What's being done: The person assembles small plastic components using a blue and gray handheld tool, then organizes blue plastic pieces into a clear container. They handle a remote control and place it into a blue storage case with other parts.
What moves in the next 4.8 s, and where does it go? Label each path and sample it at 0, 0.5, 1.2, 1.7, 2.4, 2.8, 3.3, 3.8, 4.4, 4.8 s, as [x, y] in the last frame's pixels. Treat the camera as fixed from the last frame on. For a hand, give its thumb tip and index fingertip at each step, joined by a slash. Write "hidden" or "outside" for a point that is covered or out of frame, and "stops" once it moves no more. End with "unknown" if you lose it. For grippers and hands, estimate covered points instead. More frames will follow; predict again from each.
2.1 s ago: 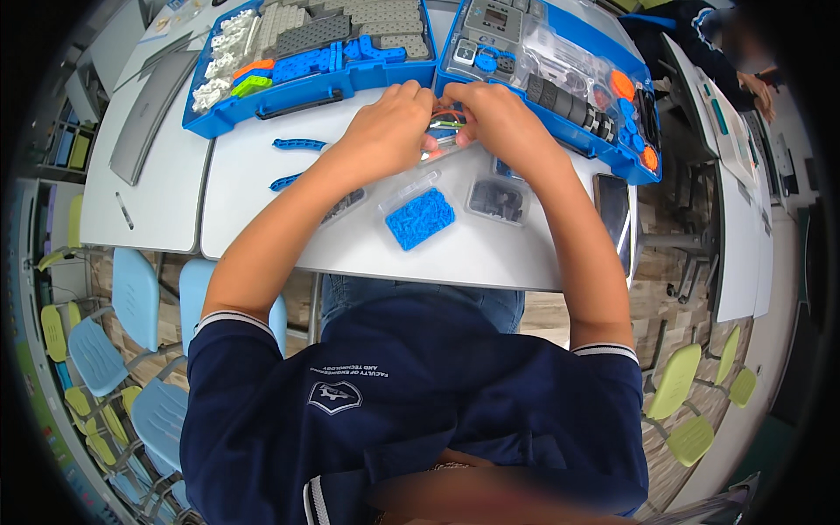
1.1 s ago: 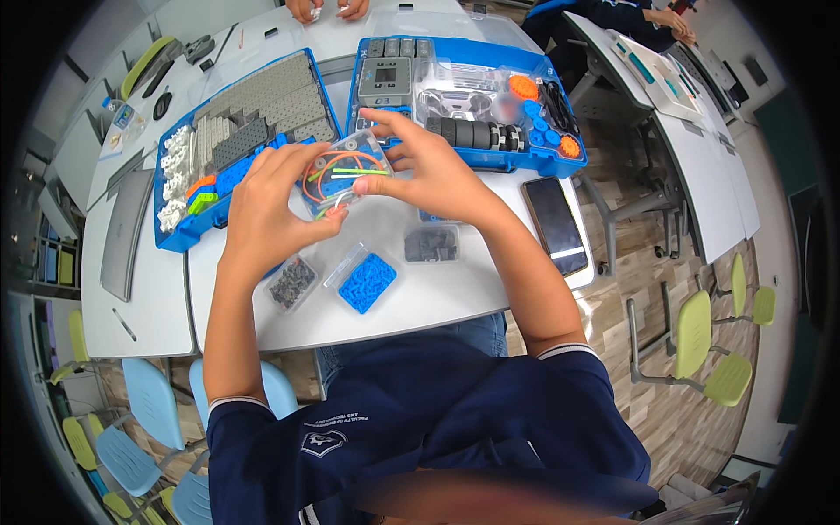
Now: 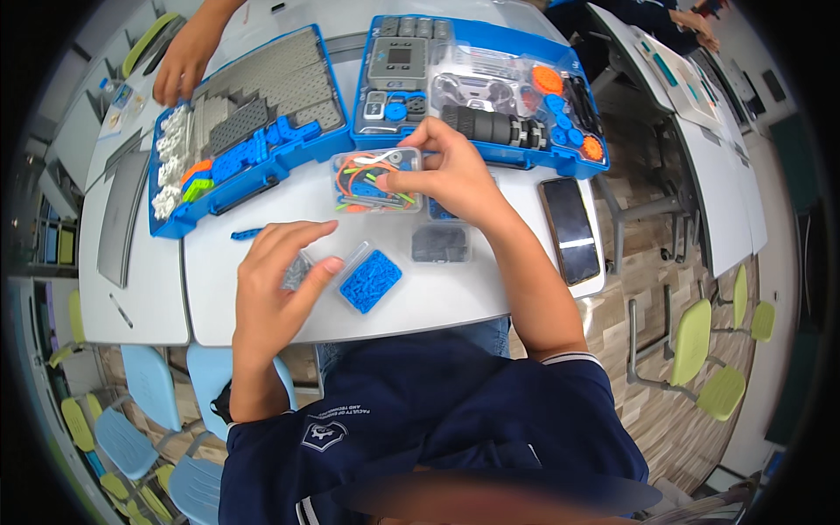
clear plastic box of colored rubber bands and shafts: [377, 181] [342, 211] [344, 217] [348, 216] [345, 213] [345, 214] [345, 215] [340, 234] stops
gray VEX remote controller: [198, 27] [198, 27] [198, 27] [198, 27] [198, 27] [198, 27] [185, 52] [210, 48] [222, 92] [193, 148]
left hand: [340, 263]/[329, 227] [289, 256]/[289, 243] [198, 131]/[194, 112] [175, 82]/[186, 54] [167, 84]/[182, 55] [187, 64]/[175, 67] [188, 40]/[194, 42] [220, 77]/[239, 57] [197, 206]/[229, 146] [182, 252]/[206, 193]
right hand: [382, 183]/[406, 153] [378, 189]/[390, 161] [380, 188]/[384, 154] [374, 194]/[379, 162] [374, 197]/[381, 167] unknown

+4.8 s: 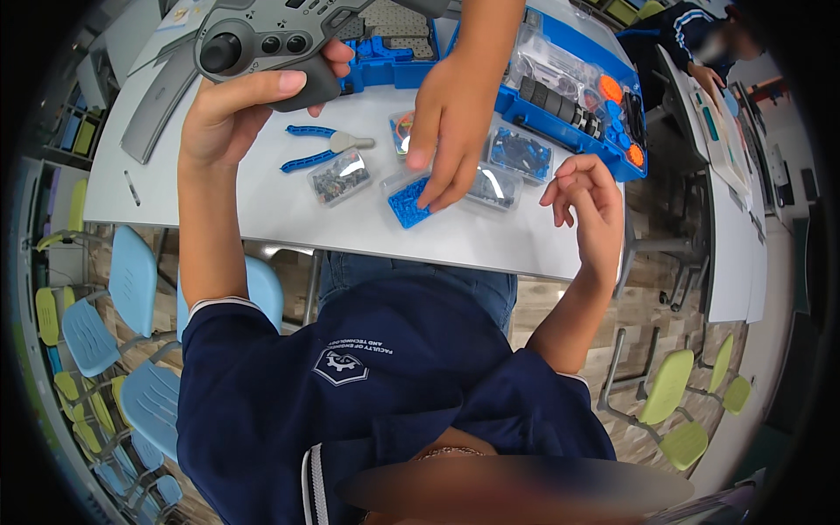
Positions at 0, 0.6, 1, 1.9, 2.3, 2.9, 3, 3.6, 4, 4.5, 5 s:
gray VEX remote controller: [299, 24] [435, 46] [511, 74] [541, 152] [606, 43] [568, 68] [568, 70] [551, 63] [547, 65] [552, 66] [601, 12]
left hand: [283, 79]/[326, 43] [399, 126]/[429, 83] [470, 135]/[481, 98] [490, 168]/[492, 126] [479, 86]/[491, 83] [376, 126]/[393, 117] [384, 117]/[400, 112] [524, 61]/[527, 48] [520, 68]/[526, 60] [521, 37]/[524, 33] outside/[561, 15]
right hand: [564, 179]/[557, 175] [582, 182]/[581, 172] [586, 177]/[588, 169] [577, 224]/[572, 165] [609, 45]/[625, 44] [510, 59]/[534, 45] [509, 58]/[532, 46] [560, 69]/[562, 51] [544, 63]/[548, 43] [539, 55]/[545, 36] [616, 15]/outside

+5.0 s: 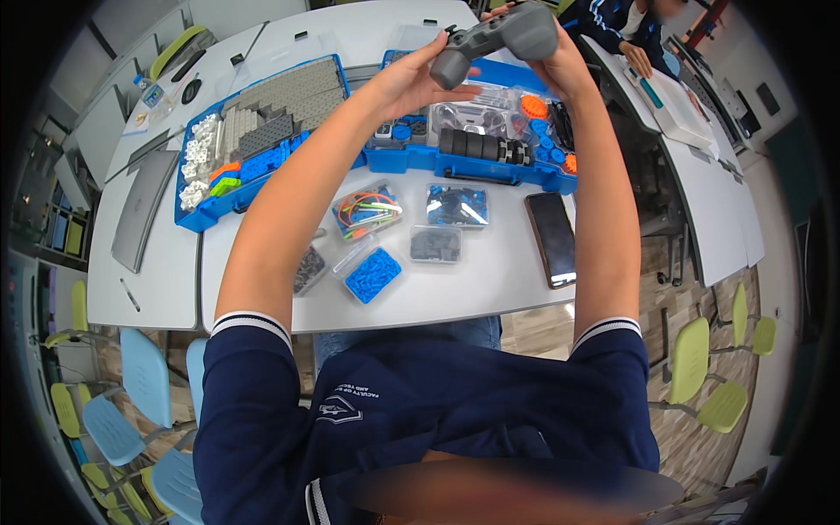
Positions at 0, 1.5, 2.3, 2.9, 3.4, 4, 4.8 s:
gray VEX remote controller: [493, 37] [472, 107] stops
left hand: [447, 42]/[463, 53] [436, 86]/[438, 76] [362, 194]/[364, 184] [342, 156]/[345, 148] [295, 135]/[301, 128] [281, 132]/[285, 125] [283, 134]/[287, 127]
right hand: [511, 31]/outside [508, 104]/[498, 84] [434, 116]/[432, 112] [556, 157]/[557, 152] [564, 157]/[562, 149] [557, 156]/[560, 141] [573, 163]/[564, 147]

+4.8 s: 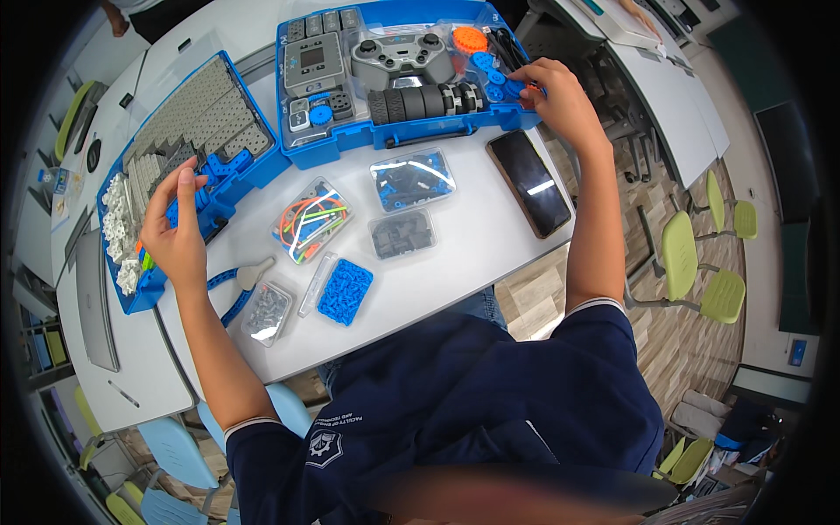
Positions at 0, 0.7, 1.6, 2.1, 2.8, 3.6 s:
small blue plastic gear: hidden hidden [483, 49] [319, 94] [327, 62] [326, 103]
left hand: [187, 173]/[188, 160] [187, 172]/[189, 160] [194, 170]/[197, 159] [201, 166]/[204, 157] [208, 166]/[210, 156] [213, 167]/[214, 157]
right hand: [527, 92]/[514, 76] [526, 90]/[498, 77] [510, 62]/[485, 45] [324, 91]/[325, 85] [333, 71]/[339, 61] [333, 111]/[316, 99]

